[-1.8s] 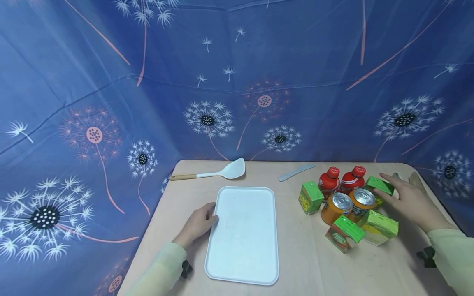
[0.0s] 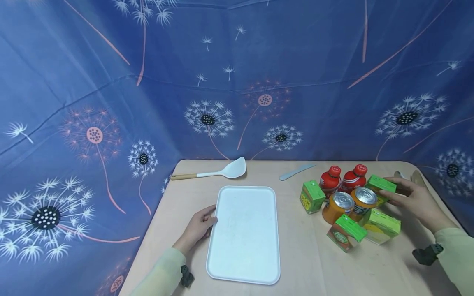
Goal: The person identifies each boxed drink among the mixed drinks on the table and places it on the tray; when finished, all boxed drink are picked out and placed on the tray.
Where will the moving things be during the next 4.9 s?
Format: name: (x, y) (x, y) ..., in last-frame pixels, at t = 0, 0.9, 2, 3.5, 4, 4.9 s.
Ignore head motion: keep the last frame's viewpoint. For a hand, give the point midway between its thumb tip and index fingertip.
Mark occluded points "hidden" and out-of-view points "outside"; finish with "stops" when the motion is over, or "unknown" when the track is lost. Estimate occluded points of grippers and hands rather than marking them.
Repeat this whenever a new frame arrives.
green drink carton with yellow flowers: (380, 189) (385, 190) (396, 183) (357, 178) (331, 177) (299, 180)
right hand: (389, 187) (400, 183) (415, 174) (373, 169) (345, 169) (307, 173)

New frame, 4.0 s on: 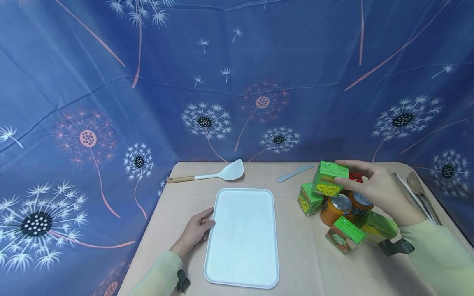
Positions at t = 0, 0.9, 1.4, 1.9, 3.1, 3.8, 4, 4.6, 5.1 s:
green drink carton with yellow flowers: (330, 178) (297, 183) (280, 182) (265, 187) (235, 192) (230, 193) stops
right hand: (343, 171) (305, 175) (288, 174) (270, 179) (239, 185) (234, 186) (234, 186) (235, 185) (246, 183)

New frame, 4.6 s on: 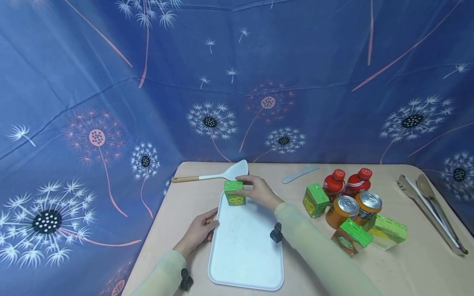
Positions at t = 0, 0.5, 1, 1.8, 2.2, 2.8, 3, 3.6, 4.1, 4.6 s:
right hand: (239, 185) (251, 183) (268, 184) (296, 190) (315, 193) (346, 201) (357, 203) (384, 212) (400, 221) (406, 227)

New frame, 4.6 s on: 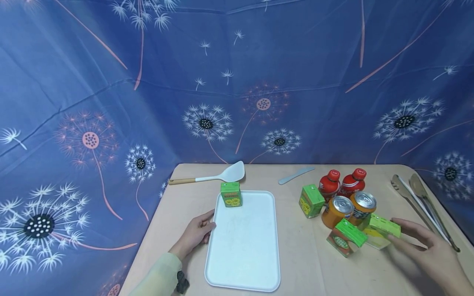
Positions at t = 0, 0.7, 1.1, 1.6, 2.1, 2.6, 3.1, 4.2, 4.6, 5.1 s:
lime, yellow and white drink carton: (381, 232) (381, 231) (381, 231) (381, 231) (385, 229) (389, 223) (392, 218) (361, 207) (343, 206) (324, 204)
right hand: (400, 226) (396, 228) (397, 228) (396, 229) (407, 223) (415, 216) (420, 210) (388, 199) (367, 196) (344, 195)

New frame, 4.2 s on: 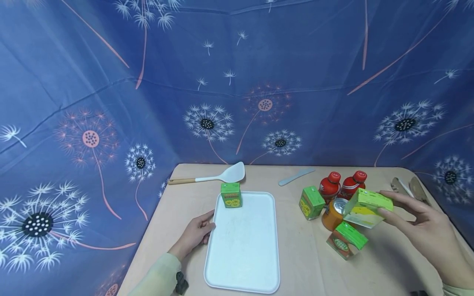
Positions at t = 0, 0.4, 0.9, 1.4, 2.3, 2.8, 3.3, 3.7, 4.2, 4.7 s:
lime, yellow and white drink carton: (367, 209) (349, 206) (330, 203) (308, 205) (269, 210) (259, 213) (248, 215) (239, 218) (232, 217) (228, 217)
right hand: (389, 201) (368, 199) (345, 197) (320, 198) (278, 205) (267, 207) (255, 210) (246, 212) (238, 212) (234, 212)

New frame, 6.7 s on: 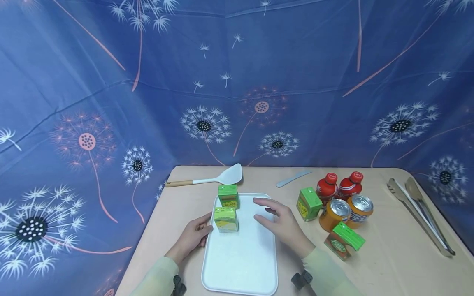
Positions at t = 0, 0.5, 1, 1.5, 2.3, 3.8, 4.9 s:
right hand: (259, 210) (286, 211) (313, 213) (334, 219) (357, 233) (356, 241) (353, 240)

